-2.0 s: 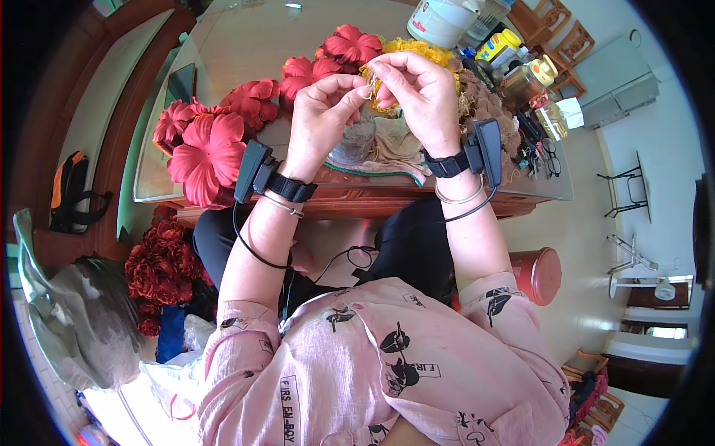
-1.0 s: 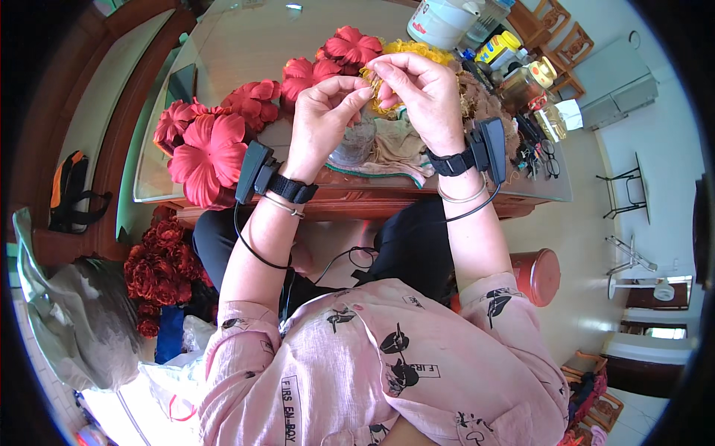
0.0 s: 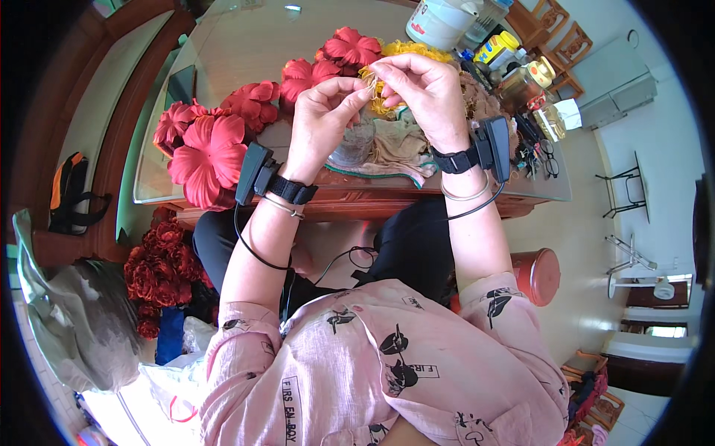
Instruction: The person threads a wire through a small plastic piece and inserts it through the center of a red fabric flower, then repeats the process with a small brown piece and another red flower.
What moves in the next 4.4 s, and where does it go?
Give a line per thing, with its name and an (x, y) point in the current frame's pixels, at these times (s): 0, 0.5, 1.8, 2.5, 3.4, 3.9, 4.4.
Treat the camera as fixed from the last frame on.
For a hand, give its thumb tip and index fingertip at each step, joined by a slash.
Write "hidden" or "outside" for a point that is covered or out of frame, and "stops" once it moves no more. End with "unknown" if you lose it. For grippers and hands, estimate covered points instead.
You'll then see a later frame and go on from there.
right hand: (379, 69)/(372, 66) (380, 69)/(374, 67) (379, 66)/(370, 64) (376, 68)/(370, 63) (378, 67)/(374, 63) (376, 70)/(372, 68) (393, 64)/(384, 59)

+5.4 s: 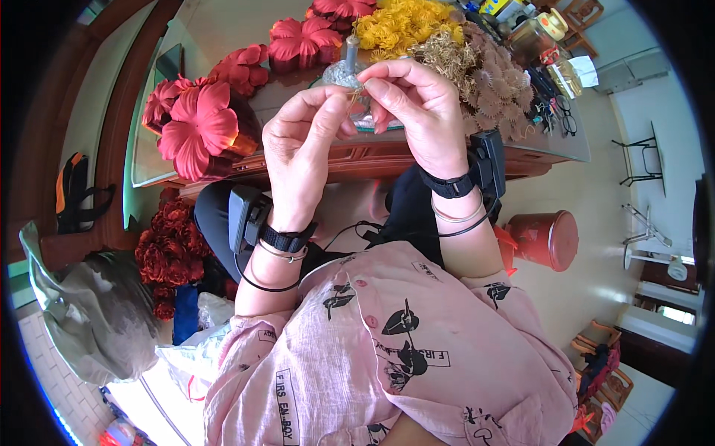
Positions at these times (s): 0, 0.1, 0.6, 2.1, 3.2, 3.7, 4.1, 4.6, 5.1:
small gold wiry stamen piece: (357, 95) (360, 98) (362, 102) (367, 98) (364, 35) (357, 23) stops
left hand: (343, 103)/(347, 93) (345, 105)/(349, 95) (352, 112)/(351, 100) (355, 113)/(357, 105) (345, 44)/(342, 32) (356, 41)/(356, 30) (358, 42)/(358, 32) stops
right hand: (375, 83)/(363, 78) (375, 85)/(364, 80) (375, 95)/(369, 87) (378, 100)/(373, 95) (387, 21)/(377, 23) (375, 12)/(368, 15) (370, 11)/(364, 13) stops

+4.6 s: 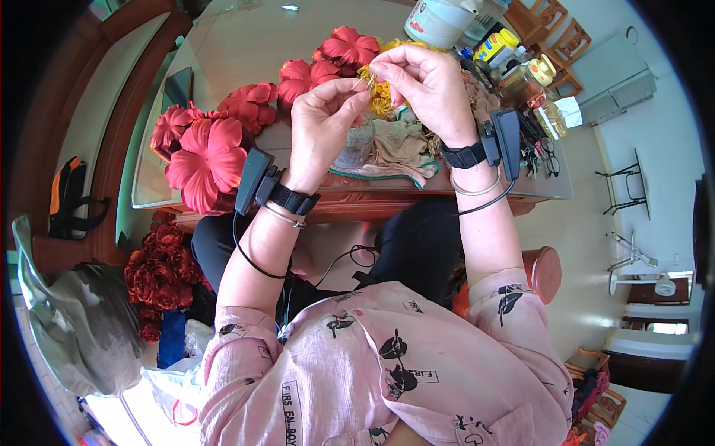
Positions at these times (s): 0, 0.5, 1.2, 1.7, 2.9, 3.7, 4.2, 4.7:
small gold wiry stamen piece: (370, 81) (370, 81) (371, 81) (371, 81) (369, 82) (367, 80) (363, 88) (361, 98)
left hand: (367, 95)/(368, 86) (368, 93)/(369, 87) (368, 93)/(369, 87) (369, 95)/(370, 88) (368, 94)/(369, 89) (369, 93)/(370, 89) (367, 94)/(367, 86) (359, 113)/(356, 96)
right hand: (377, 68)/(373, 66) (378, 72)/(375, 71) (380, 66)/(373, 67) (381, 66)/(374, 67) (377, 73)/(372, 68) (378, 72)/(373, 68) (375, 91)/(371, 82) (368, 86)/(369, 81)

